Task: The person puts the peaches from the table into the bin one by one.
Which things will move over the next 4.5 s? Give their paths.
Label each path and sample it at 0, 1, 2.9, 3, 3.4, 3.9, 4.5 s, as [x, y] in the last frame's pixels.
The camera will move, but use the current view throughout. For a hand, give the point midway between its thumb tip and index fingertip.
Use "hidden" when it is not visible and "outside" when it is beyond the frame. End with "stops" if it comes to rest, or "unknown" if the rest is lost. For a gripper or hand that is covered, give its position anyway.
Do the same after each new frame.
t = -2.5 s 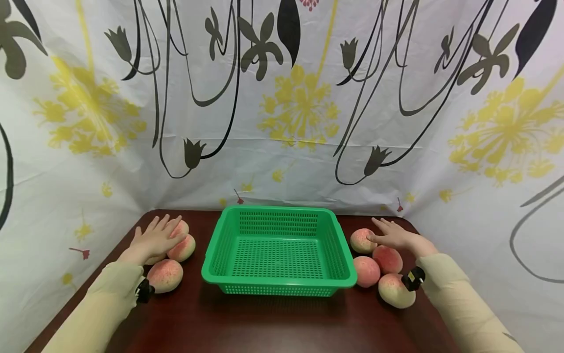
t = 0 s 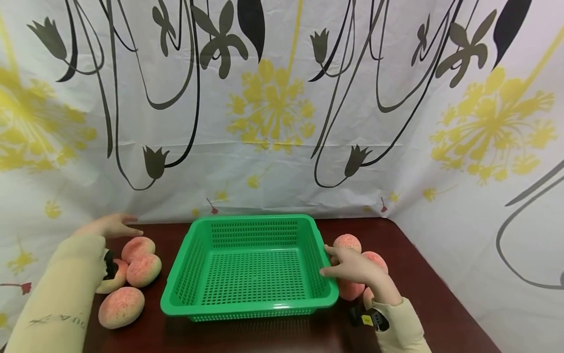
left hand: [143, 228] [145, 247] unknown

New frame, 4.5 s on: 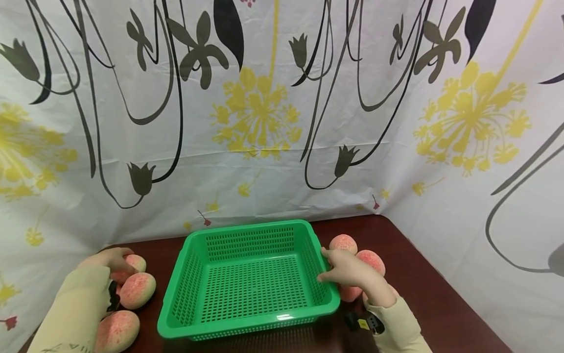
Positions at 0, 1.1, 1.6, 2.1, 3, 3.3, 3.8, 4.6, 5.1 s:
pink and yellow peach: [130, 267] hidden [117, 241] [136, 229] [211, 223] [226, 229] [239, 237] [255, 244] [266, 249]

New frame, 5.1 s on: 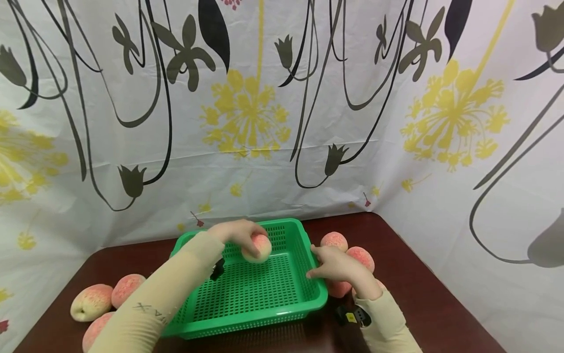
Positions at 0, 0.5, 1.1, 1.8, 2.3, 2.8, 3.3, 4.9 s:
pink and yellow peach: [256, 248] [269, 251] [279, 255] stops
left hand: [270, 246] [282, 251] [291, 254] [293, 252] [292, 249] [269, 238] [172, 232] [101, 291]

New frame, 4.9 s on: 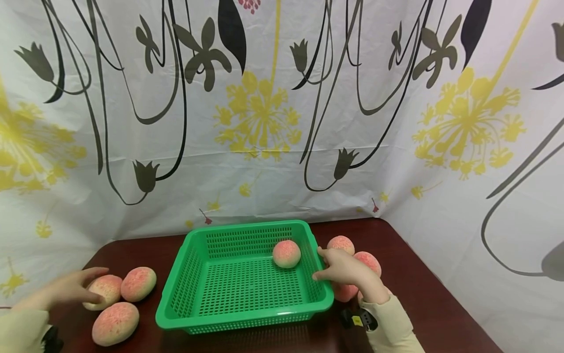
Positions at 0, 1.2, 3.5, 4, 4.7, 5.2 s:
pink and yellow peach: [103, 292] [105, 292] [85, 275] [93, 260] [120, 246] [144, 237]
left hand: [113, 283] [115, 286] [99, 270] [103, 256] [132, 243] [156, 236]

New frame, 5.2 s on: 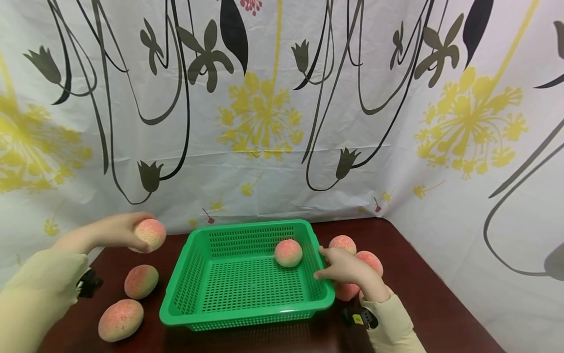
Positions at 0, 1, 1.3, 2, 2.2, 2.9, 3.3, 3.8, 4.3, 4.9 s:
pink and yellow peach: [148, 235] [204, 227] [219, 228] [246, 240] [251, 244] [259, 254] stops
left hand: [160, 235] [214, 228] [228, 230] [255, 242] [260, 247] [269, 257] stops

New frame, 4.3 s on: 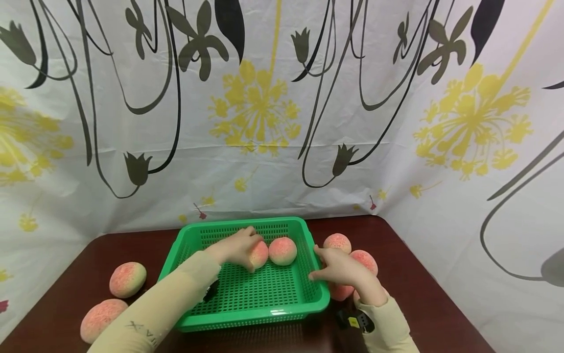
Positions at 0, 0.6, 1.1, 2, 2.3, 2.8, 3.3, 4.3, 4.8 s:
left hand: [265, 257] [267, 255] [246, 245] [267, 255] [266, 255] [265, 255] [260, 254] [213, 222] [155, 247]

